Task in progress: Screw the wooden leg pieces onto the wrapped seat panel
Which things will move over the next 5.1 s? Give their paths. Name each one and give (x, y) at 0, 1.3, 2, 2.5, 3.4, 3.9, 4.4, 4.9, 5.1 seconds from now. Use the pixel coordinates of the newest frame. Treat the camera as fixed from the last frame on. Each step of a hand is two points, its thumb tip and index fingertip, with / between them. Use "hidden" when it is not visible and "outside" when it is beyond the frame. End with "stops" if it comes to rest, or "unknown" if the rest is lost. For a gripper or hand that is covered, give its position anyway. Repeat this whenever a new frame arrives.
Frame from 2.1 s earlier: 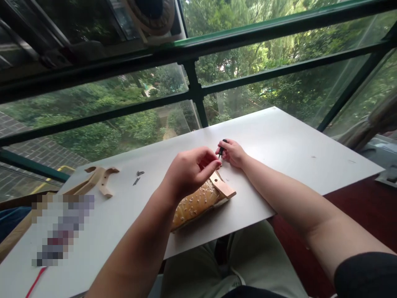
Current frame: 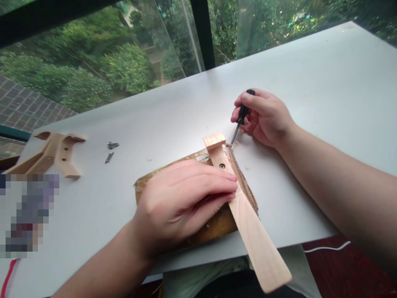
black-handled screwdriver: (241, 117) hidden hidden hidden hidden hidden (283, 188) (277, 196) (277, 196)
left hand: (229, 198)/(244, 193) (234, 194)/(233, 182) (233, 193)/(233, 184) (234, 193)/(235, 185) (234, 193)/(243, 184) (241, 194)/(248, 187) (241, 195)/(250, 186) (240, 195)/(248, 190) (239, 192)/(249, 190)

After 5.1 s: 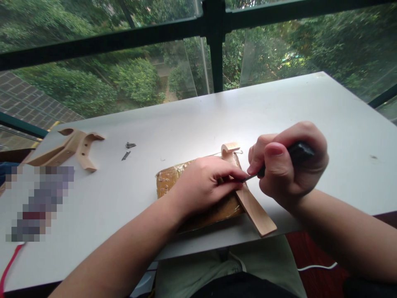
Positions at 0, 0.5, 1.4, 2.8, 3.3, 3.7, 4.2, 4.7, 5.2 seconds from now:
black-handled screwdriver: (264, 170) (263, 169) (264, 170) hidden hidden hidden (269, 178) (259, 176) (274, 177)
left hand: (241, 183)/(247, 182) (241, 185)/(247, 181) (241, 183)/(246, 183) (245, 187)/(250, 180) (250, 192)/(253, 179) (254, 194)/(257, 181) (254, 193)/(256, 184) (249, 191)/(251, 185) (247, 188)/(249, 179)

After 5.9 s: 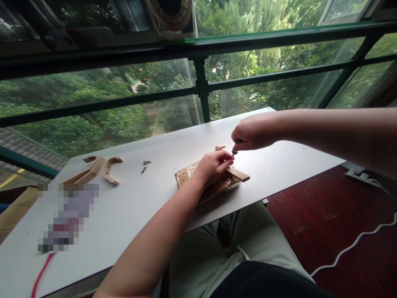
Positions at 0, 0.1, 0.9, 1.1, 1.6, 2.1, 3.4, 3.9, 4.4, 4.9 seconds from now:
right hand: (235, 149)/(244, 146) (238, 149)/(236, 144) (234, 149)/(244, 145) (231, 149)/(245, 144) (240, 143)/(240, 143) (230, 144)/(243, 144) (230, 142)/(242, 144) (232, 147)/(237, 144) (231, 147)/(248, 147) (241, 147)/(240, 145)

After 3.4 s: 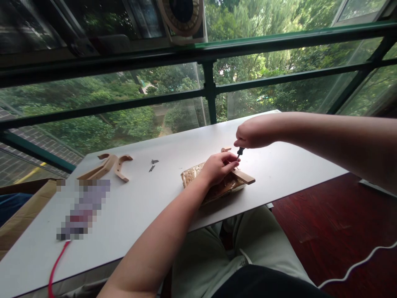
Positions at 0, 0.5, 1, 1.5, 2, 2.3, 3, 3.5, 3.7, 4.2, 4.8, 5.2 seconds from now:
black-handled screwdriver: (241, 150) (239, 148) (242, 153) (243, 148) (239, 151) (235, 150) (237, 146) (234, 143) stops
left hand: (239, 164)/(240, 162) (239, 164)/(240, 163) (240, 166)/(240, 162) (240, 166)/(239, 164) (237, 165)/(240, 164) (237, 165)/(240, 165) (236, 163)/(241, 165) (233, 163)/(240, 164) (232, 162)/(238, 162) (231, 164)/(234, 163) (228, 165)/(235, 163) (228, 166)/(234, 164)
right hand: (237, 144)/(249, 146) (239, 149)/(244, 146) (237, 149)/(254, 149) (248, 149)/(247, 147) (236, 150)/(249, 150) (239, 150)/(231, 148) (232, 148)/(230, 139) (240, 145)/(228, 136) (239, 147)/(232, 139) (234, 148)/(234, 145) (234, 144)/(231, 129) (240, 142)/(229, 129)

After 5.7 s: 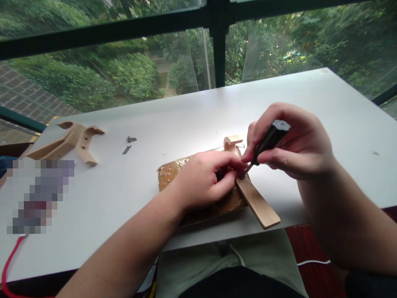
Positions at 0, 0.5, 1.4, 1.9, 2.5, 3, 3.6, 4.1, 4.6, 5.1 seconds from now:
black-handled screwdriver: (264, 147) (269, 145) (268, 146) (271, 146) (261, 145) (273, 157) (265, 140) (262, 143) (273, 146) (270, 143)
right hand: (257, 162)/(258, 141) (254, 161)/(263, 142) (275, 149)/(258, 136) (258, 155)/(256, 145) (275, 149)/(251, 136) (268, 187)/(262, 154) (253, 152)/(252, 121) (267, 143)/(252, 129) (254, 148)/(262, 141) (281, 135)/(252, 122)

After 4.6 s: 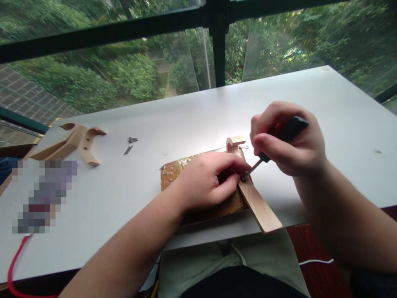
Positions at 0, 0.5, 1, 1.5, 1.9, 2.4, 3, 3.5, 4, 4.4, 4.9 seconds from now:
black-handled screwdriver: (274, 146) (270, 143) (267, 142) (265, 140) (268, 149) (266, 141) (271, 152) (268, 143) (264, 141) (268, 150) (273, 163)
small dark screw: (243, 178) (244, 178) (244, 178) (243, 178) (243, 178) (244, 178) (244, 178) (243, 178) (241, 180) (238, 182) (240, 190)
left hand: (235, 177)/(248, 174) (234, 177)/(247, 173) (235, 177)/(248, 174) (234, 178)/(246, 174) (234, 178)/(247, 177) (234, 177)/(247, 175) (235, 178)/(249, 175) (235, 177)/(247, 174) (234, 178)/(248, 175) (239, 183)/(249, 176) (243, 189)/(250, 182)
right hand: (254, 148)/(262, 141) (281, 134)/(252, 122) (259, 146)/(255, 148) (280, 128)/(248, 117) (267, 166)/(262, 148) (262, 151)/(260, 119) (274, 167)/(270, 144) (270, 148)/(261, 140) (280, 142)/(260, 109) (282, 158)/(260, 142) (262, 169)/(278, 154)

